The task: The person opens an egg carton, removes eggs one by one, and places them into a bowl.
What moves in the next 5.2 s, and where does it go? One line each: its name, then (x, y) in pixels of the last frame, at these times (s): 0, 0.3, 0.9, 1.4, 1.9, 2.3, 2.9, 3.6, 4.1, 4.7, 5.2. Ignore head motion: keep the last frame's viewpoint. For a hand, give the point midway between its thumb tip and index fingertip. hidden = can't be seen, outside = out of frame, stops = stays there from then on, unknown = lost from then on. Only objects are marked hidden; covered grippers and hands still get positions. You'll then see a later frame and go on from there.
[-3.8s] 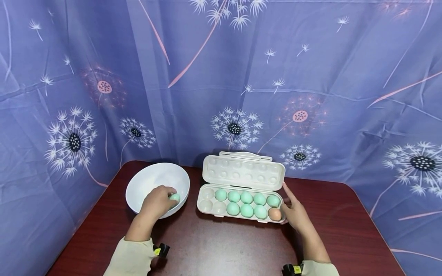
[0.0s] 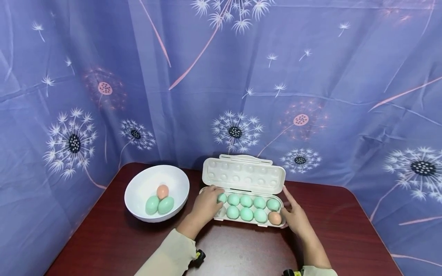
mint green egg: (222, 198) (222, 198) (222, 198) (217, 191) (203, 185) (189, 179) (179, 186) (181, 190) (180, 191) (180, 193) hidden
left hand: (225, 197) (225, 197) (225, 197) (222, 192) (207, 184) (193, 177) (182, 185) (184, 189) (182, 190) (182, 193) (183, 186)

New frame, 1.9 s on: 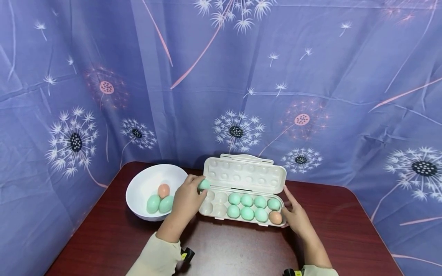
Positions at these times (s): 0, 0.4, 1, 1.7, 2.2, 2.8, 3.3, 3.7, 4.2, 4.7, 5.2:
mint green egg: (204, 185) (190, 178) (180, 185) (182, 189) (181, 190) (181, 193) hidden hidden hidden (176, 195) (176, 195)
left hand: (208, 183) (194, 176) (183, 184) (185, 188) (183, 190) (183, 192) (184, 186) (188, 178) (204, 182) (217, 191) (231, 203)

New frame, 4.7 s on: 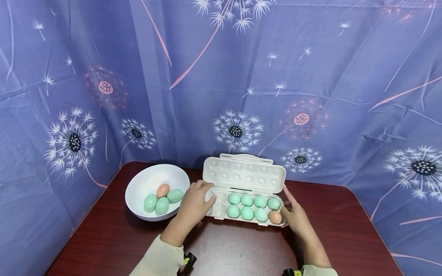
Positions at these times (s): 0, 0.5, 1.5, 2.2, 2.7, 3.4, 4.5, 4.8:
mint green egg: (233, 211) (233, 211) (234, 212) (234, 211) (228, 200) (214, 187) (174, 182) (172, 189)
left hand: (217, 191) (230, 203) (239, 210) (239, 209) (233, 199) (218, 185) (178, 178) (177, 186)

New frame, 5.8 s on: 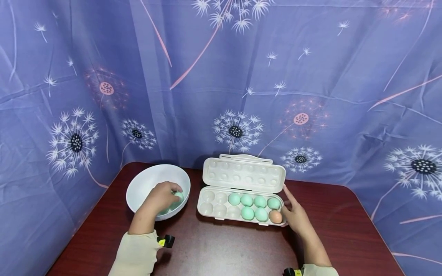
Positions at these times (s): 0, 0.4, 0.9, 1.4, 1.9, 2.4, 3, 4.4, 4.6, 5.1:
left hand: (183, 197) (184, 198) (183, 197) (182, 197) (183, 196) (188, 183) (216, 184) (241, 199) stops

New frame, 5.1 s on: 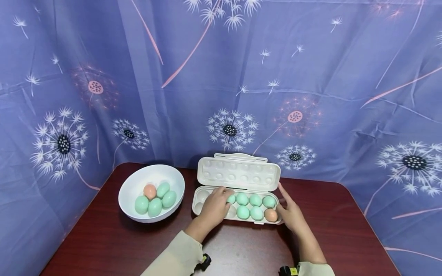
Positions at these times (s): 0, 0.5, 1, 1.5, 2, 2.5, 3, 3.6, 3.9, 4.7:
mint green egg: (231, 199) (230, 197) (223, 194) (201, 190) (181, 189) (166, 189) (162, 198) (163, 202) stops
left hand: (235, 198) (234, 196) (228, 194) (207, 191) (185, 187) (170, 187) (167, 196) (169, 202) stops

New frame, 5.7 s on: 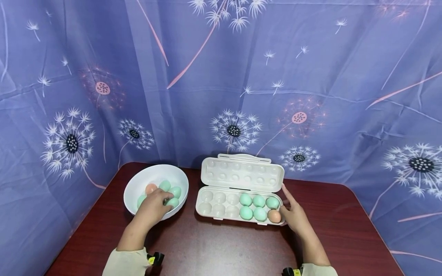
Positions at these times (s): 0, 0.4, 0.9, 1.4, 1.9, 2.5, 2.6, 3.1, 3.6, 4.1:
left hand: (175, 202) (174, 199) (178, 185) (196, 188) (212, 190) (235, 199) (238, 202) (252, 209) stops

